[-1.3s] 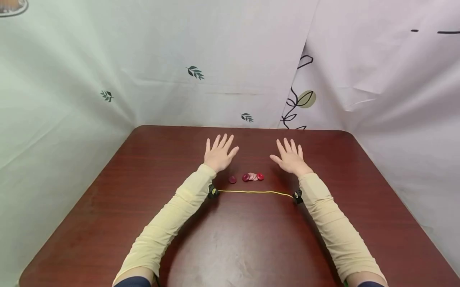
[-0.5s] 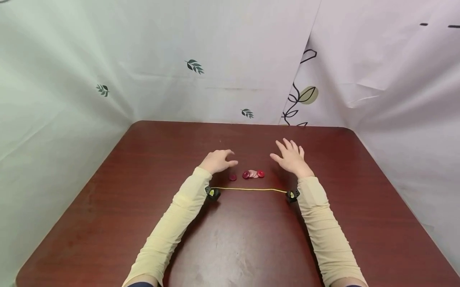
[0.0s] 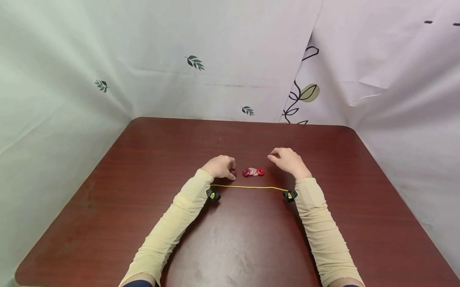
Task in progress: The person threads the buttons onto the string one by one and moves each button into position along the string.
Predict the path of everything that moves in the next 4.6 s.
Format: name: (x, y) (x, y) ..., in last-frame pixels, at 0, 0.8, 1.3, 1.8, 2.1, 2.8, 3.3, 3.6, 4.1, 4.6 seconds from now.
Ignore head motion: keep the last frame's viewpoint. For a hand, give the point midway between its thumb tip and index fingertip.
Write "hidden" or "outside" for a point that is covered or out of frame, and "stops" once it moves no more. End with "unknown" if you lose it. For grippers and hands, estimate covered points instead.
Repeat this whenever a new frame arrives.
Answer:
yellow string: (254, 187) (254, 187) (254, 187) (249, 187) (249, 187) (257, 184) (262, 180) (261, 180) stops
dark red button: (234, 174) (226, 170) (215, 161) (214, 160) (215, 161) (227, 158) (233, 155) stops
left hand: (231, 176) (223, 173) (212, 164) (210, 162) (212, 164) (224, 161) (231, 158) stops
right hand: (268, 156) (242, 168) (212, 185) (213, 187) (221, 179) (235, 162) stops

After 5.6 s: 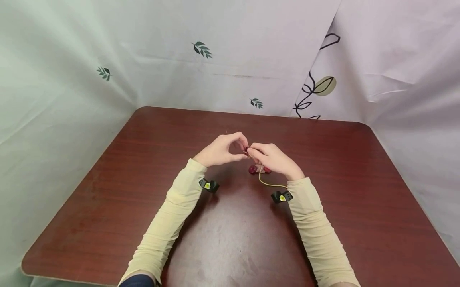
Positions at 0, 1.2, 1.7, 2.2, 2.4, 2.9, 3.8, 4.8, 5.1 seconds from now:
yellow string: (262, 182) (260, 180) (260, 178) (263, 178) (265, 174) (269, 168) (262, 166) (255, 168) (258, 172)
dark red button: (246, 151) (250, 146) (252, 147) (258, 156) (263, 160) (273, 165) (281, 173) (286, 176) (287, 178)
left hand: (244, 153) (245, 150) (243, 150) (236, 152) (233, 151) (227, 150) (215, 152) (206, 156) (211, 157)
right hand: (248, 156) (245, 152) (248, 149) (254, 159) (258, 164) (268, 167) (278, 171) (282, 174) (283, 176)

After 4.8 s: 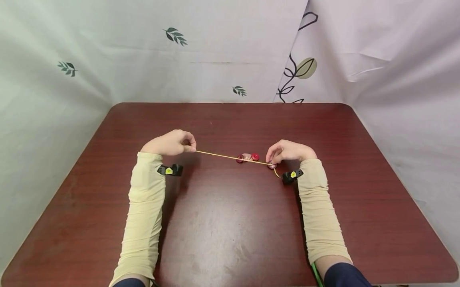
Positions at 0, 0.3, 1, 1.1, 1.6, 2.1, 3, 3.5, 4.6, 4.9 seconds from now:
yellow string: (240, 159) (243, 163) (251, 165) (251, 165) (254, 169) (255, 167) (256, 168) (258, 169) stops
dark red button: (240, 159) (240, 159) (240, 159) (240, 159) (240, 159) (240, 159) (240, 160) (236, 161) (236, 151) (236, 149)
left hand: (188, 151) (193, 152) (227, 146) (230, 147) (233, 145) (239, 148) (238, 163) (235, 163) (236, 155) (236, 153)
right hand: (268, 163) (269, 165) (241, 141) (236, 142) (237, 147) (243, 145) (246, 146) (251, 145) stops

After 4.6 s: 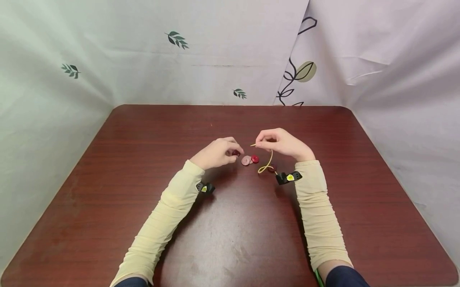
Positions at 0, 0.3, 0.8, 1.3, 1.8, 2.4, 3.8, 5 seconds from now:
dark red button: (236, 153) (236, 150) (238, 144) (240, 142) (241, 143) stops
left hand: (236, 156) (236, 155) (238, 147) stops
right hand: (255, 147) (254, 147) (250, 149) (248, 146) (245, 147) stops

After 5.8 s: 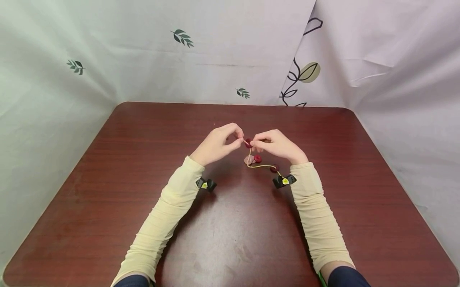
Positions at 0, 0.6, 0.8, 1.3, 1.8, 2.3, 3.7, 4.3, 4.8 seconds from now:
yellow string: (251, 167) (255, 163) (257, 164) (260, 161) (265, 160) (267, 157) (260, 156) (258, 160) (257, 161)
dark red button: (248, 143) (253, 144) (255, 145) (259, 151) (262, 154) (265, 155) (273, 163) (269, 167) (269, 167)
left hand: (239, 140) (235, 137) (235, 136) (232, 135) (232, 133) (229, 132) (221, 130) (224, 131) (228, 133)
right hand: (250, 148) (254, 148) (256, 149) (261, 153) (265, 155) (268, 157) (274, 165) (275, 161) (255, 137)

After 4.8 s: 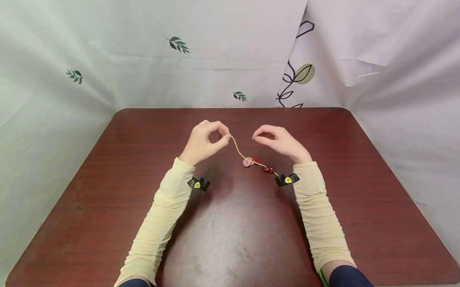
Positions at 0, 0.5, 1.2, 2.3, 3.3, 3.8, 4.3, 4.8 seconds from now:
pale pink button: (247, 162) (247, 162) (247, 162) (247, 162) (244, 166) (243, 167) (240, 171) (238, 171)
left hand: (224, 135) (229, 137) (233, 139) (247, 165) (244, 168) (241, 171) (237, 173) (235, 173)
right hand: (251, 139) (234, 136) (241, 141) (249, 143) (249, 147) (248, 149) stops

